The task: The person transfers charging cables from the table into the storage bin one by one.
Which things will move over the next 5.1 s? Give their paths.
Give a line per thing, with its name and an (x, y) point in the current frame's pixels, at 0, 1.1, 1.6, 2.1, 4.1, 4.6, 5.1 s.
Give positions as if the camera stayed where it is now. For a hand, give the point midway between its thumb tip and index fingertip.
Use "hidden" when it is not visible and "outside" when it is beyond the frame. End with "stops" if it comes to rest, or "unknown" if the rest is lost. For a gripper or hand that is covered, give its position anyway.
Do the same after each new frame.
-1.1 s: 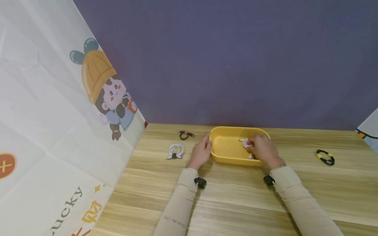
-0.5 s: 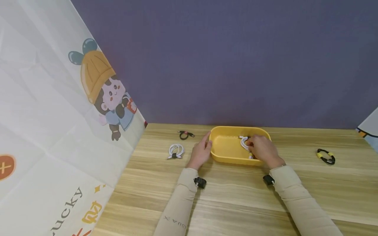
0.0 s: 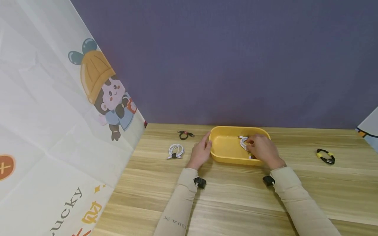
coiled black cable with yellow ties: (325, 156) (325, 156) (325, 156) hidden (321, 152) (319, 151) (316, 149)
right hand: (249, 146) (264, 135) (286, 131) (307, 134) (325, 158) unknown

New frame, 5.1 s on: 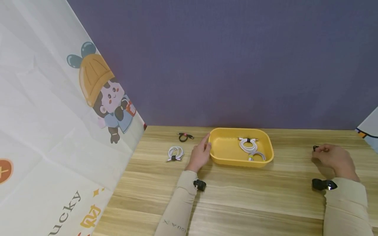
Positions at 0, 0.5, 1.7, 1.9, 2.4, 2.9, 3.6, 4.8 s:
coiled black cable with yellow ties: (316, 150) (313, 150) (305, 142) (305, 141) (303, 139) (301, 137) (297, 136) (287, 134)
right hand: (321, 155) (317, 150) (311, 142) (310, 142) (308, 141) (307, 140) (302, 140) (292, 138)

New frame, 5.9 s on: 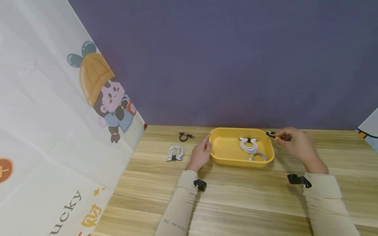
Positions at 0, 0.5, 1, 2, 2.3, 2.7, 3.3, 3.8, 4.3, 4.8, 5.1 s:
coiled black cable with yellow ties: (273, 135) (266, 137) (260, 139) (249, 146) (246, 149) (243, 151) (240, 153) (240, 153) (239, 154) (238, 154) (236, 155)
right hand: (278, 139) (271, 141) (265, 143) (254, 151) (251, 153) (248, 155) (245, 156) (245, 156) (244, 156) (242, 157) (241, 158)

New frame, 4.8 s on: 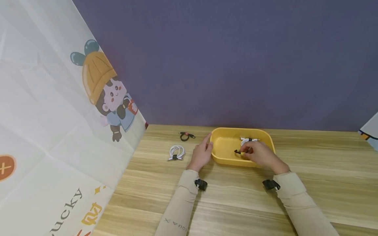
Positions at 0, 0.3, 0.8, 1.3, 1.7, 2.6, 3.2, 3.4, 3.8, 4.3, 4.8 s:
right hand: (245, 155) (244, 156) (243, 158) (243, 159) (243, 159) (257, 139) (272, 135) (273, 137) (274, 139) stops

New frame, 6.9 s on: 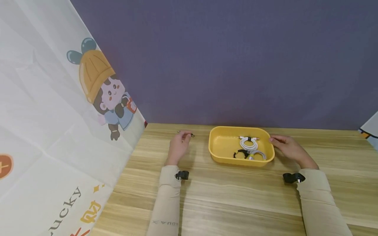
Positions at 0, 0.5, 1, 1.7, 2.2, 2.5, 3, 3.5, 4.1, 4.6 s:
coiled white cable with black strap: (176, 151) (176, 151) (176, 151) (177, 151) (177, 153) (177, 152) (177, 153) (180, 152) (183, 150) (184, 148)
left hand: (193, 134) (174, 140) (172, 147) (172, 150) (173, 151) (173, 151) (173, 151) (175, 151) (177, 148) (180, 146)

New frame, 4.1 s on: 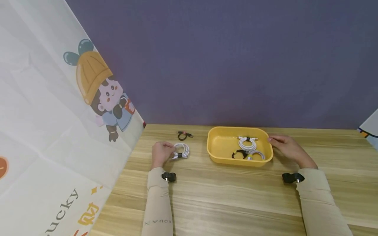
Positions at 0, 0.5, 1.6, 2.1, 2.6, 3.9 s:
coiled white cable with black strap: (181, 151) (183, 149) (186, 145) (187, 144) (188, 142) (192, 139)
left hand: (176, 149) (178, 146) (181, 143) (182, 142) (183, 141) (187, 138)

